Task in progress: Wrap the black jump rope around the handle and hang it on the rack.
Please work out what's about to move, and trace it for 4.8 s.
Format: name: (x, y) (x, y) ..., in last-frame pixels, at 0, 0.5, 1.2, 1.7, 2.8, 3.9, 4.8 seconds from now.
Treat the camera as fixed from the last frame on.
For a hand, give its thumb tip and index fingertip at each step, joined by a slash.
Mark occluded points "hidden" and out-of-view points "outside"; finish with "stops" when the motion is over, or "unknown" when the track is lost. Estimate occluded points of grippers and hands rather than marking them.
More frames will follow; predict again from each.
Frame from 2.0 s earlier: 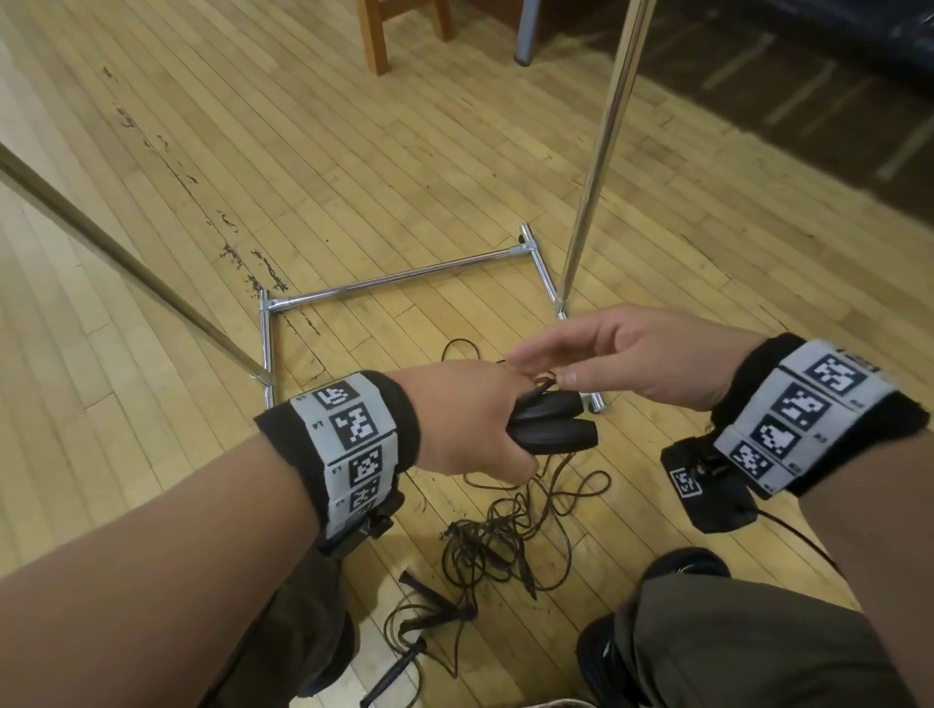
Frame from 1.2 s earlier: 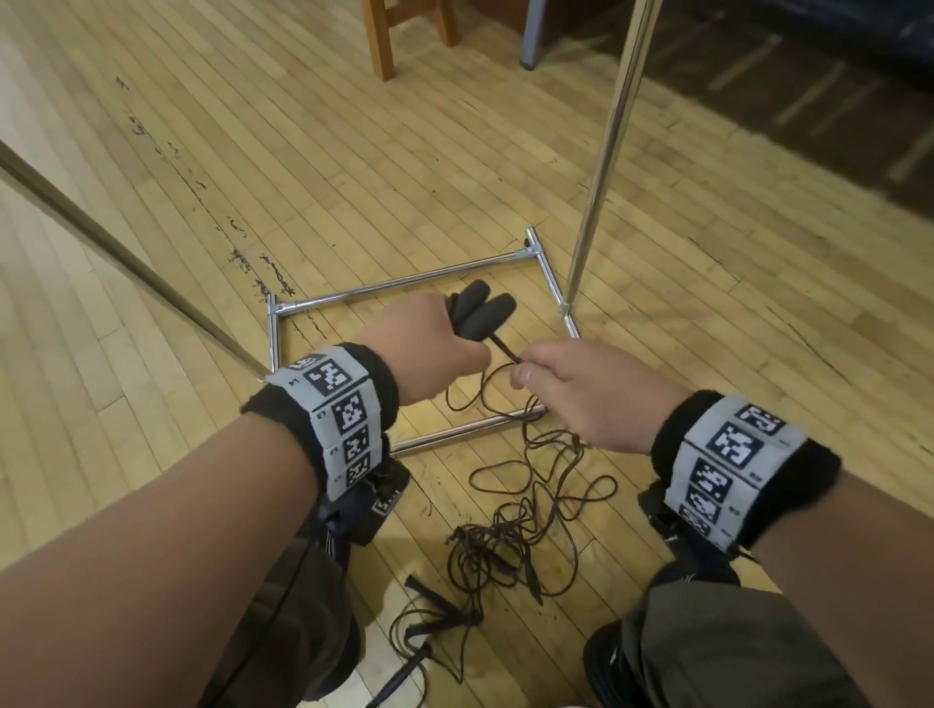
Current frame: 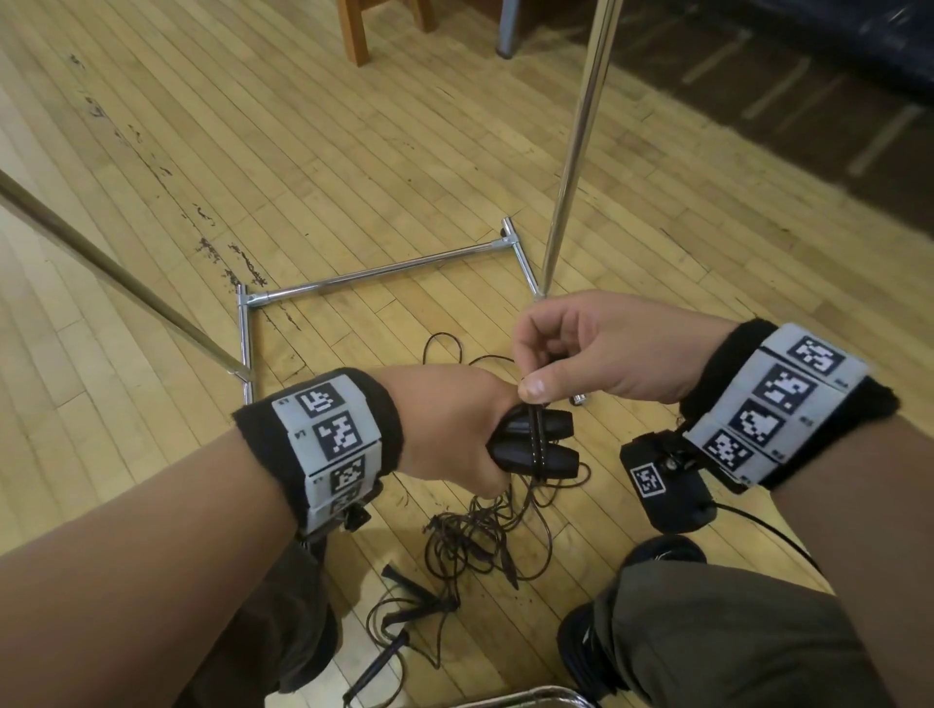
black jump rope: (522, 441) (510, 373) (455, 281) (482, 314) (543, 436) (477, 360) (463, 304)
left hand: (507, 474)/(506, 451) (518, 440)/(518, 404) (469, 326)/(455, 317) (477, 342)/(460, 323) (590, 479)/(533, 460) (504, 283)/(503, 385) (472, 348)/(449, 336)
right hand: (522, 396)/(528, 381) (528, 308)/(533, 320) (507, 340)/(497, 353) (501, 341)/(511, 373) (512, 375)/(522, 377) (490, 355)/(473, 341) (482, 340)/(483, 370)

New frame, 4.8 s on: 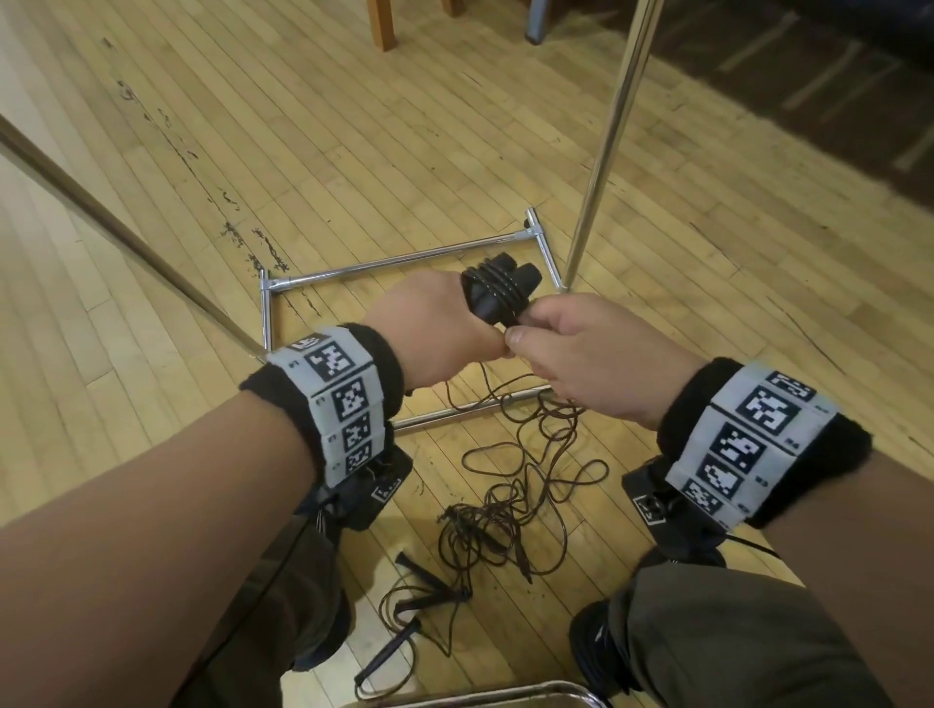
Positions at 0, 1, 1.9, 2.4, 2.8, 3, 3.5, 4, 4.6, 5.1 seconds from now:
black jump rope: (493, 293) (481, 300) (501, 332) (538, 421) (563, 426) (528, 369) (513, 350) (477, 287) (506, 315) (508, 296)
left hand: (500, 339)/(477, 326) (511, 329)/(508, 311) (484, 355)/(475, 325) (548, 438)/(521, 430) (590, 423)/(520, 467) (542, 326)/(510, 416) (526, 282)/(537, 381) (484, 345)/(471, 346) (485, 364)/(476, 314) (509, 350)/(494, 242)
right hand: (512, 331)/(510, 362) (517, 265)/(516, 320) (520, 352)/(507, 315) (507, 369)/(514, 372) (498, 360)/(526, 385) (534, 332)/(501, 307) (512, 352)/(498, 362) (516, 332)/(503, 361) (512, 342)/(501, 371) (509, 288)/(523, 346)

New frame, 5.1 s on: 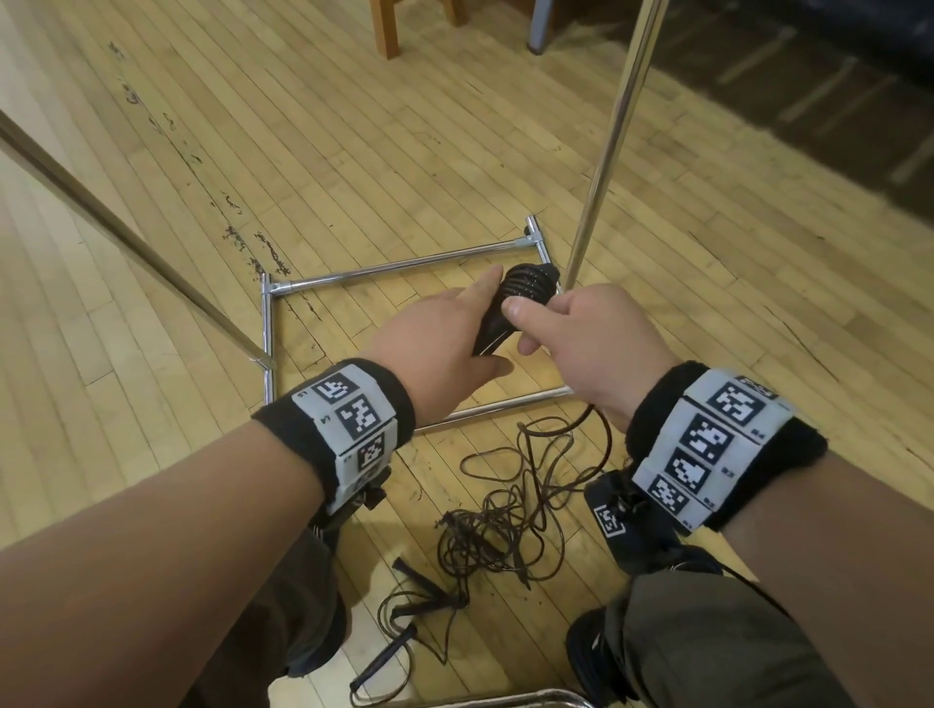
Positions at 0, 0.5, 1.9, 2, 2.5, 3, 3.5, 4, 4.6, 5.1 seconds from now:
black jump rope: (509, 304) (501, 298) (488, 323) (495, 351) (493, 392) (504, 415) (505, 441) (570, 452) (510, 408) (533, 424)
left hand: (510, 356)/(496, 250) (518, 320)/(505, 304) (463, 349)/(461, 350) (474, 375)/(472, 377) (475, 404)/(482, 400) (489, 430)/(461, 435) (502, 460)/(467, 459) (563, 493)/(516, 480) (488, 412)/(483, 423) (499, 414)/(489, 412)
right hand: (510, 296)/(524, 353) (522, 271)/(525, 329) (512, 364)/(505, 389) (514, 360)/(505, 391) (477, 393)/(468, 351) (483, 395)/(475, 390) (526, 419)/(513, 416) (535, 405)/(545, 421) (522, 421)/(533, 430) (503, 416)/(490, 392)

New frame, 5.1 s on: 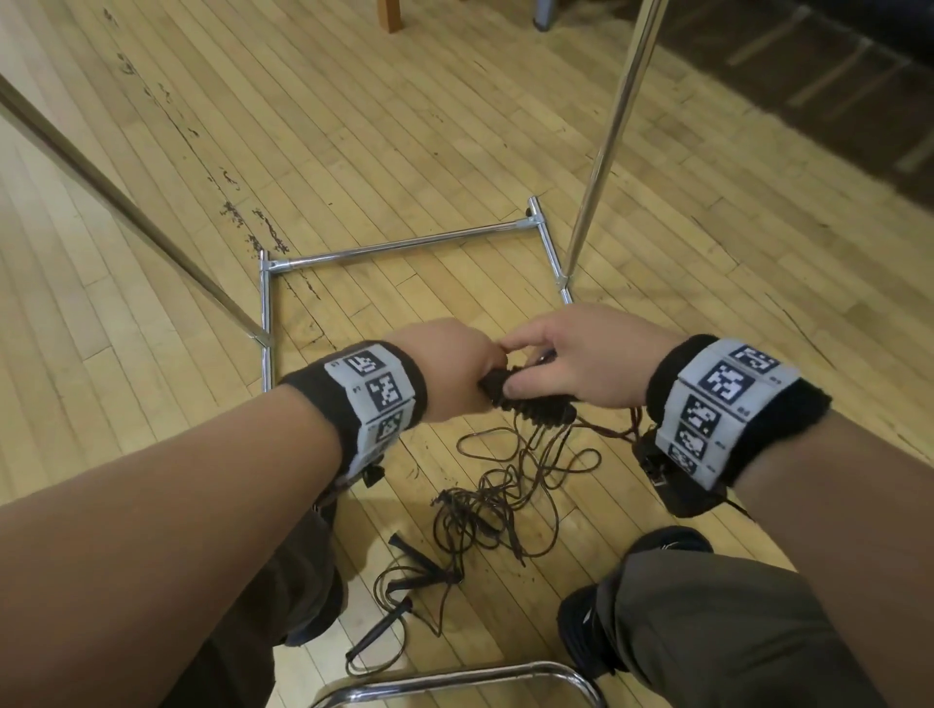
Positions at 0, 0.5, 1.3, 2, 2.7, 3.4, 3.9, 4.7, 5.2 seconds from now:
black jump rope: (531, 397) (532, 265) (502, 253) (510, 270) (468, 276) (471, 266) (480, 299) (484, 296) (494, 286)
left hand: (497, 387)/(488, 386) (542, 338)/(498, 213) (551, 333)/(512, 226) (540, 354)/(492, 255) (478, 310)/(455, 287) (489, 212)/(504, 265) (498, 259)/(501, 297) (488, 296)/(487, 304) (503, 244)/(512, 270)
right hand: (502, 387)/(488, 365) (546, 244)/(532, 259) (529, 227)/(510, 263) (513, 245)/(517, 285) (484, 281)/(474, 312) (523, 275)/(542, 317) (526, 316)/(534, 343) (511, 292)/(515, 313) (541, 302)/(552, 343)

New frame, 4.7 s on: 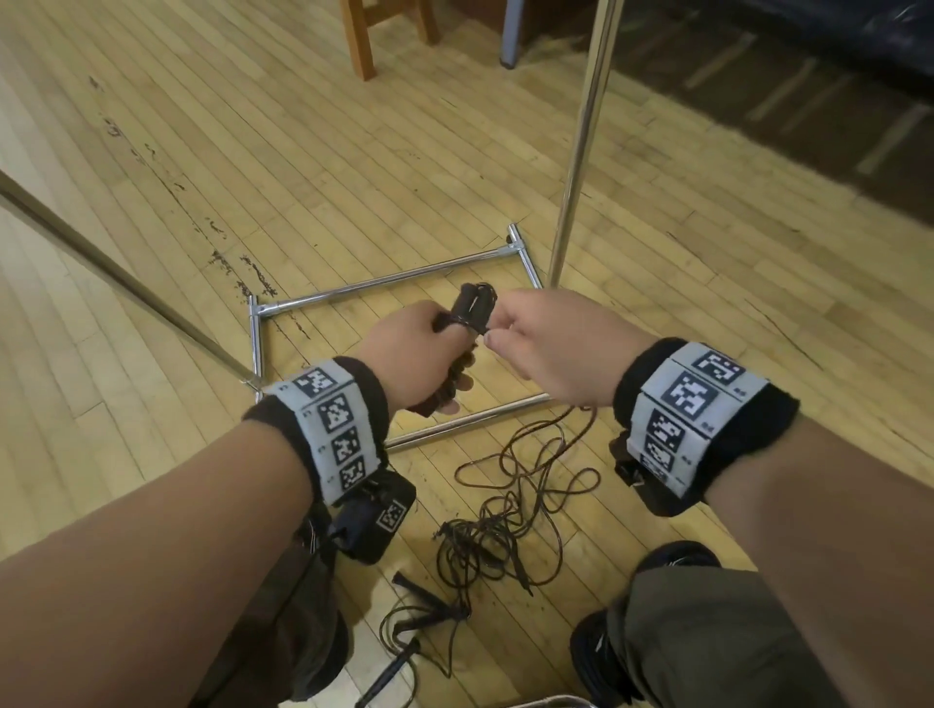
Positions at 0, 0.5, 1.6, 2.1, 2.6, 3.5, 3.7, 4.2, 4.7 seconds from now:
black jump rope: (461, 333) (470, 324) (515, 427) (449, 345) (461, 356) (461, 383) (421, 364) (522, 415) (464, 341)
left hand: (466, 332)/(466, 339) (473, 285)/(485, 307) (520, 453)/(496, 420) (488, 338)/(484, 333) (499, 318)/(508, 325) (475, 402)/(464, 411) (460, 342)/(453, 337) (548, 447)/(517, 432) (493, 347)/(474, 341)
right hand: (486, 329)/(492, 348) (516, 336)/(530, 374) (512, 386)/(530, 396) (500, 346)/(510, 377) (527, 349)/(544, 386) (469, 366)/(492, 386) (473, 347)/(481, 378) (531, 392)/(526, 402) (483, 335)/(506, 361)

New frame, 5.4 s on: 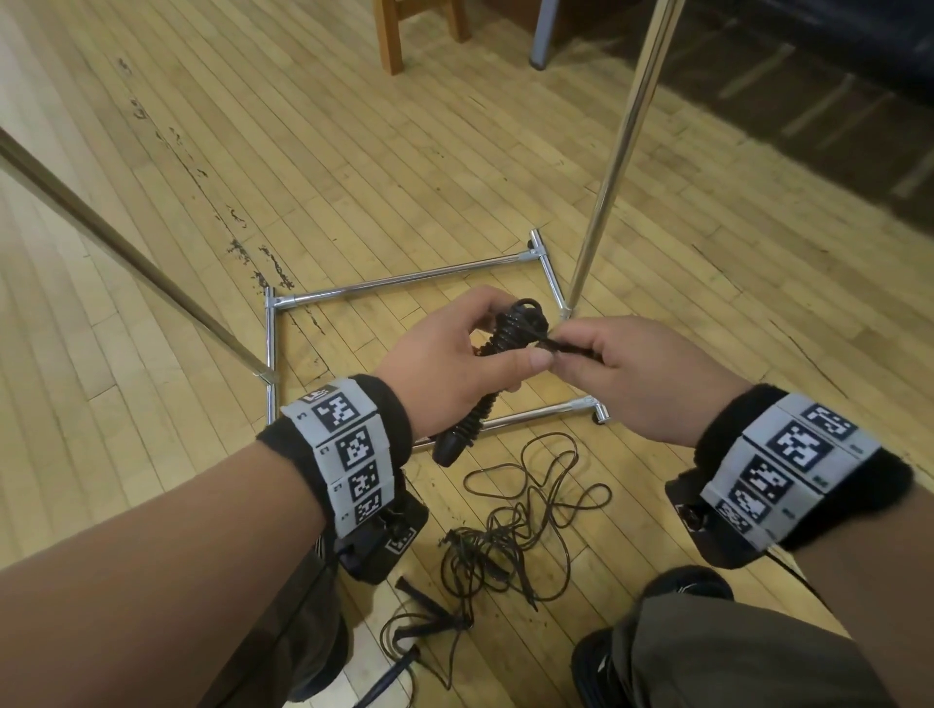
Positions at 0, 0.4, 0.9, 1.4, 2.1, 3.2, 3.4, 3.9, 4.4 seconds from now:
black jump rope: (489, 377) (502, 384) (512, 384) (491, 365) (500, 380) (514, 345) (522, 350) (536, 357) (518, 371)
left hand: (549, 351)/(527, 322) (545, 341)/(530, 318) (549, 331)/(522, 320) (521, 307)/(496, 302) (549, 347)/(518, 328) (545, 351)/(523, 317) (549, 360)/(528, 319) (567, 369)/(551, 332) (560, 326)/(544, 298)
right hand: (544, 356)/(553, 381) (570, 316)/(552, 362) (567, 324)/(577, 298) (584, 289)/(562, 249) (544, 299)/(538, 289) (546, 328)/(539, 318) (547, 332)/(545, 296) (564, 343)/(565, 332) (561, 280)/(567, 288)

